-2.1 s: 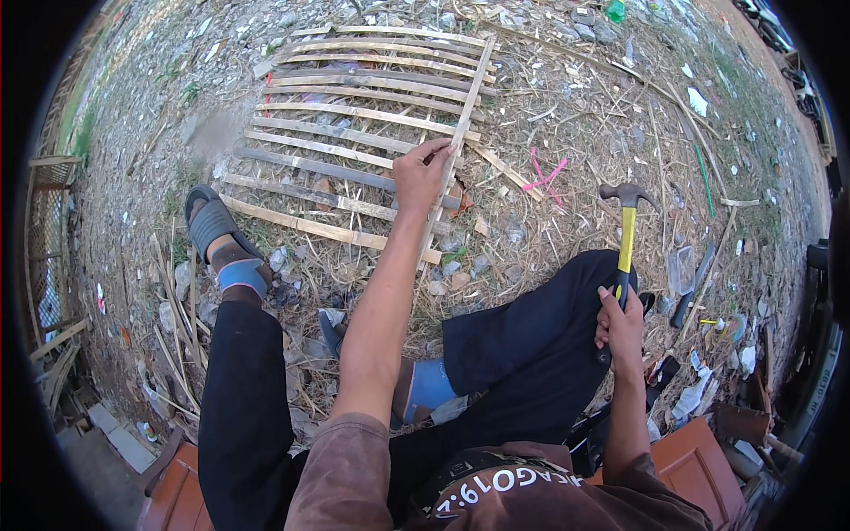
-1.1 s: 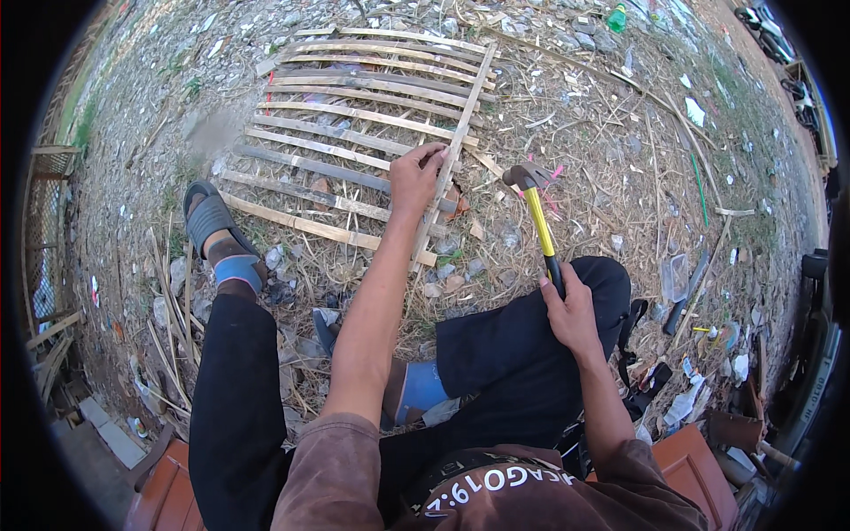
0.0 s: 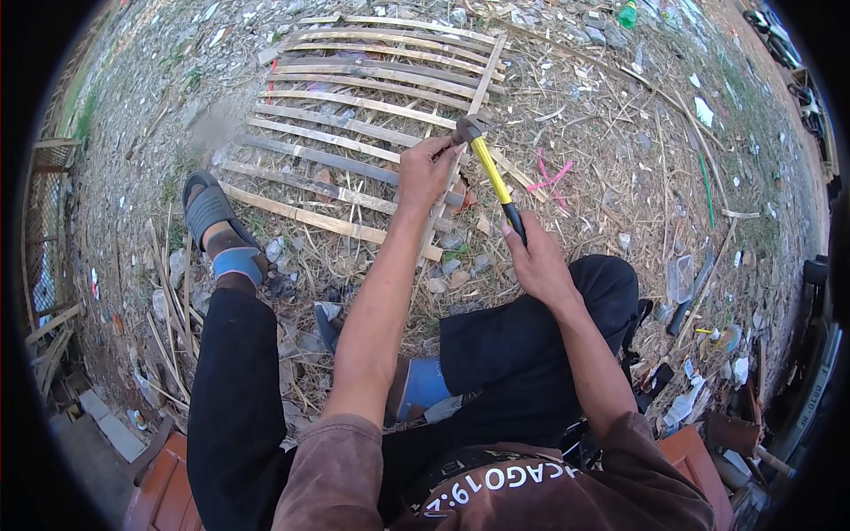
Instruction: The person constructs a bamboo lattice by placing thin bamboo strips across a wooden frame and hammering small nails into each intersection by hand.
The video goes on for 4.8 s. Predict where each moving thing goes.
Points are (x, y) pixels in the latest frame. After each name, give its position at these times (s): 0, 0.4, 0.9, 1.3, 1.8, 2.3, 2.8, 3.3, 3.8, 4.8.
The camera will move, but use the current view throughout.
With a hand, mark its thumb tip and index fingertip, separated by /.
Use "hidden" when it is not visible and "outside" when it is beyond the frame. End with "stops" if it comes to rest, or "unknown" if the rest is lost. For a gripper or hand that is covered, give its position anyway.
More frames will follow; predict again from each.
claw hammer with yellow and black handle: (495, 179) (495, 181) (499, 169) (502, 162) (513, 158) (534, 123) (507, 165) (528, 156) (505, 171) (521, 147)
right hand: (506, 227)/(517, 231) (506, 230)/(518, 231) (505, 222)/(518, 225) (512, 216)/(524, 221) (518, 216)/(531, 219) (525, 193)/(535, 201) (511, 217)/(522, 228) (531, 199)/(532, 204) (515, 213)/(524, 222) (527, 199)/(531, 211)

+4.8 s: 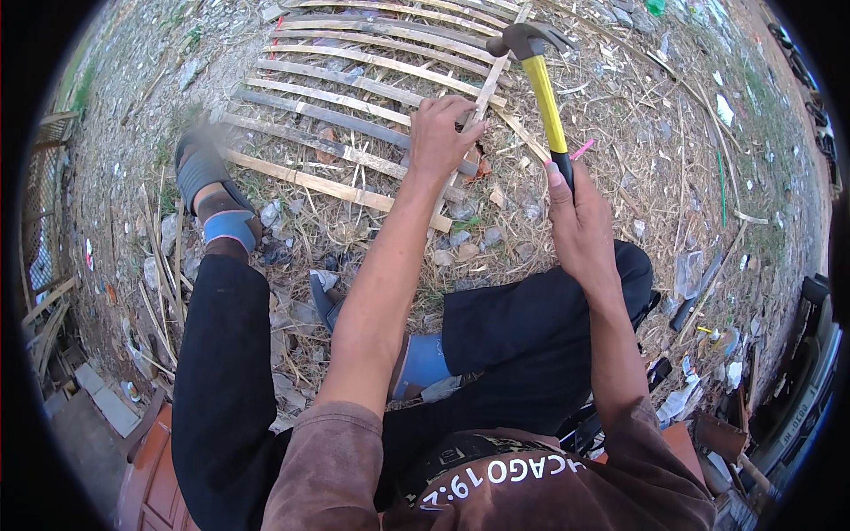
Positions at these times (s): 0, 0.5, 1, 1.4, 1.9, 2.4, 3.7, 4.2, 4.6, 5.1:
claw hammer with yellow and black handle: (550, 117) (560, 113) (678, 109) (562, 134) (629, 161) (527, 152) (517, 145) (498, 151) (575, 139) (574, 123)
bamboo lattice panel: (375, 85) (375, 85) (375, 85) (375, 85) (375, 85) (375, 85) (375, 85) (375, 85) (412, 79) (410, 59)
left hand: (484, 125)/(474, 105) (486, 128)/(468, 107) (491, 129)/(453, 89) (493, 136)/(443, 85) (428, 149)/(415, 121) (434, 143)/(420, 116) (432, 143)/(421, 114) (423, 146)/(413, 115) (418, 154)/(413, 134) (382, 142)/(401, 125)
right hand: (552, 173)/(554, 186) (551, 168)/(557, 179) (604, 163)/(582, 172) (547, 182)/(545, 192) (570, 200)/(558, 206) (532, 195)/(538, 202) (551, 171)/(559, 176) (520, 194)/(532, 200) (558, 160)/(544, 177) (556, 140)/(539, 162)

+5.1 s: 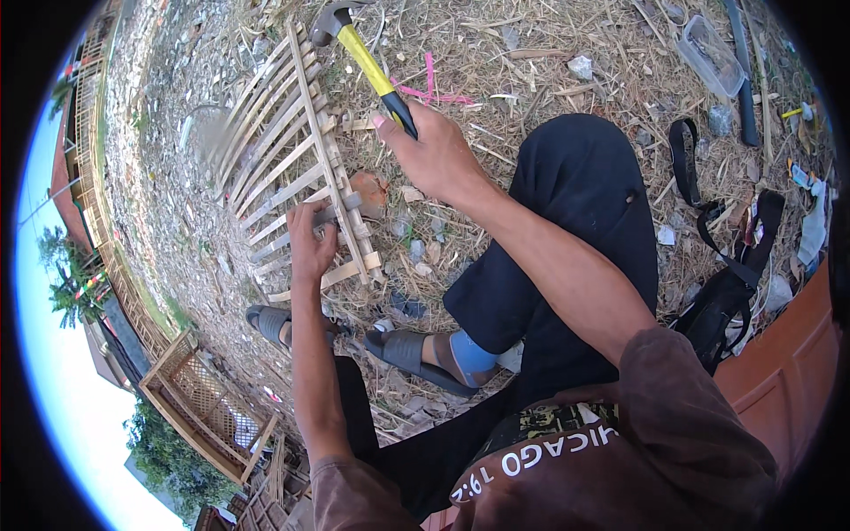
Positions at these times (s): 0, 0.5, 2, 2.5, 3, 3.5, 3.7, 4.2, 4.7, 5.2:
claw hammer with yellow and black handle: (379, 82) (393, 78) (395, 83) (396, 90) (394, 93) (391, 89) (391, 89) (392, 88) (402, 82) (402, 87)
bamboo lattice panel: (283, 166) (221, 175) (160, 234) (162, 258) (163, 254) (159, 231) (162, 216) (235, 161) (292, 166) (297, 169)
left hand: (326, 227)/(323, 206) (223, 235)/(215, 214) (120, 296)/(113, 286) (127, 323)/(124, 313) (126, 317)/(121, 308) (125, 283)/(117, 271) (138, 258)/(131, 244) (248, 208)/(236, 193) (323, 172)/(314, 149) (337, 164)/(326, 155)
right hand: (375, 124)/(401, 141) (383, 116)/(402, 129) (391, 117)/(412, 138) (394, 119)/(408, 135) (392, 120)/(412, 138) (394, 123)/(414, 141) (395, 128)/(416, 143) (392, 129)/(416, 144) (399, 121)/(420, 139) (399, 124)/(420, 140)

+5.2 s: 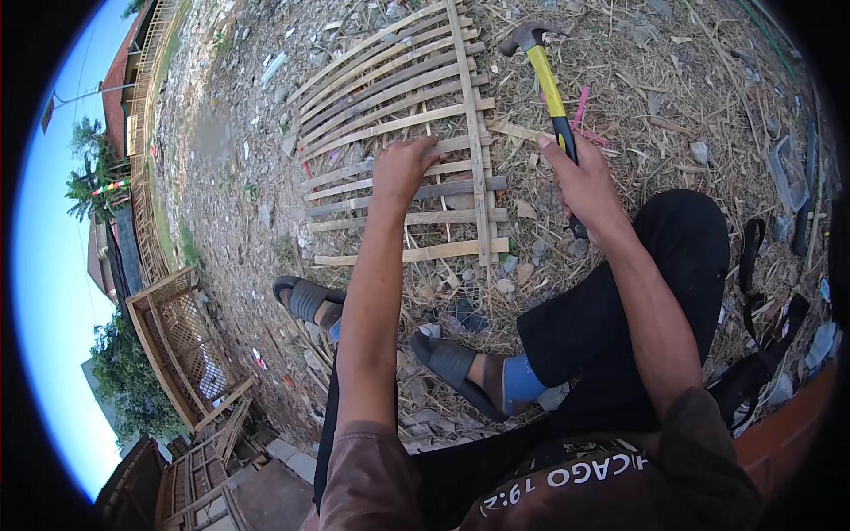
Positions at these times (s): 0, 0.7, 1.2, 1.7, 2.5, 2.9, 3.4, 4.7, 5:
left hand: (442, 156)/(430, 143) (442, 155)/(432, 141) (443, 155)/(432, 141) (439, 155)/(432, 143) (438, 152)/(430, 134) (400, 192)/(395, 174) (328, 332)/(325, 312) (425, 128)/(414, 118) (422, 125)/(414, 116)
right hand: (542, 142)/(552, 164) (539, 144)/(547, 165) (539, 145)/(545, 163) (537, 146)/(546, 165) (534, 146)/(543, 164) (537, 148)/(547, 159) (574, 159)/(585, 131) (556, 157)/(572, 125) (557, 157)/(571, 125)

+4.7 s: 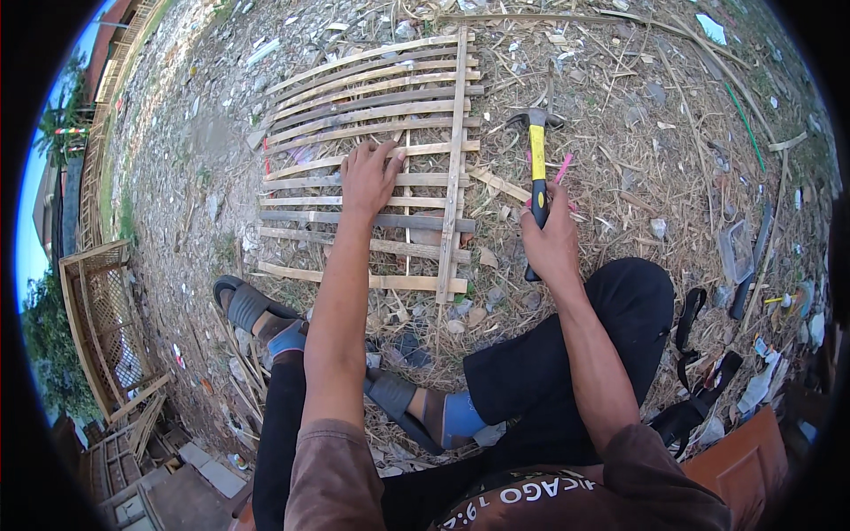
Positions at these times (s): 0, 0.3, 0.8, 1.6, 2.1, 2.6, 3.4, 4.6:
left hand: (402, 157)/(392, 143) (400, 153)/(393, 141) (397, 154)/(391, 140) (451, 163)/(438, 139) (330, 196)/(328, 171) (246, 345)/(247, 328) (251, 359)/(251, 341) (257, 364)/(257, 343)
right hand: (527, 213)/(547, 185) (528, 213)/(546, 185) (524, 215)/(545, 187) (508, 223)/(536, 188) (608, 224)/(626, 201) (739, 258)/(739, 251) (721, 240)/(722, 234) (743, 247)/(746, 244)

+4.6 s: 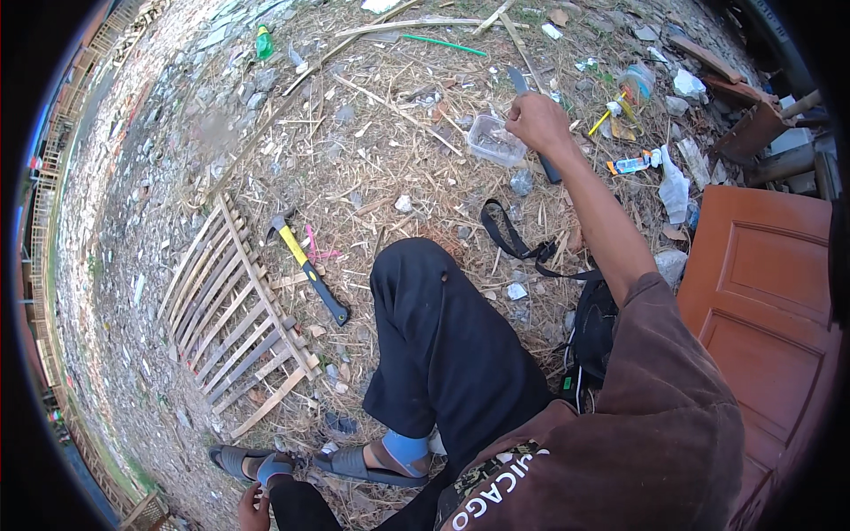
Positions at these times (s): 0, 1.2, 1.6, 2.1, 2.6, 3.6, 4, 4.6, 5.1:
claw hammer with yellow and black handle: (307, 267) (307, 267) (307, 267) (307, 267) (307, 267) (309, 250) (308, 250) (295, 300) (295, 316)
bamboo lattice panel: (232, 319) (231, 334) (231, 334) (239, 357) (241, 359) (246, 348) stops
small nail: hidden (214, 399) (209, 442) (215, 484) (235, 414) (272, 327) (271, 327) (276, 324) (278, 324)
left hand: (264, 497)/(257, 484) (215, 407)/(216, 398) (210, 451)/(207, 439) (218, 493)/(214, 480) (236, 420)/(235, 412) (272, 331)/(270, 332) (271, 332)/(271, 331) (274, 329)/(274, 328) (278, 325)/(277, 325)
right hand: (508, 127)/(511, 122) (325, 371)/(302, 350) (330, 363)/(304, 352) (327, 428)/(307, 413) (328, 426)/(314, 410) (331, 289)/(336, 255) (333, 281)/(338, 257) (330, 325)/(328, 320) (337, 334)/(338, 320)

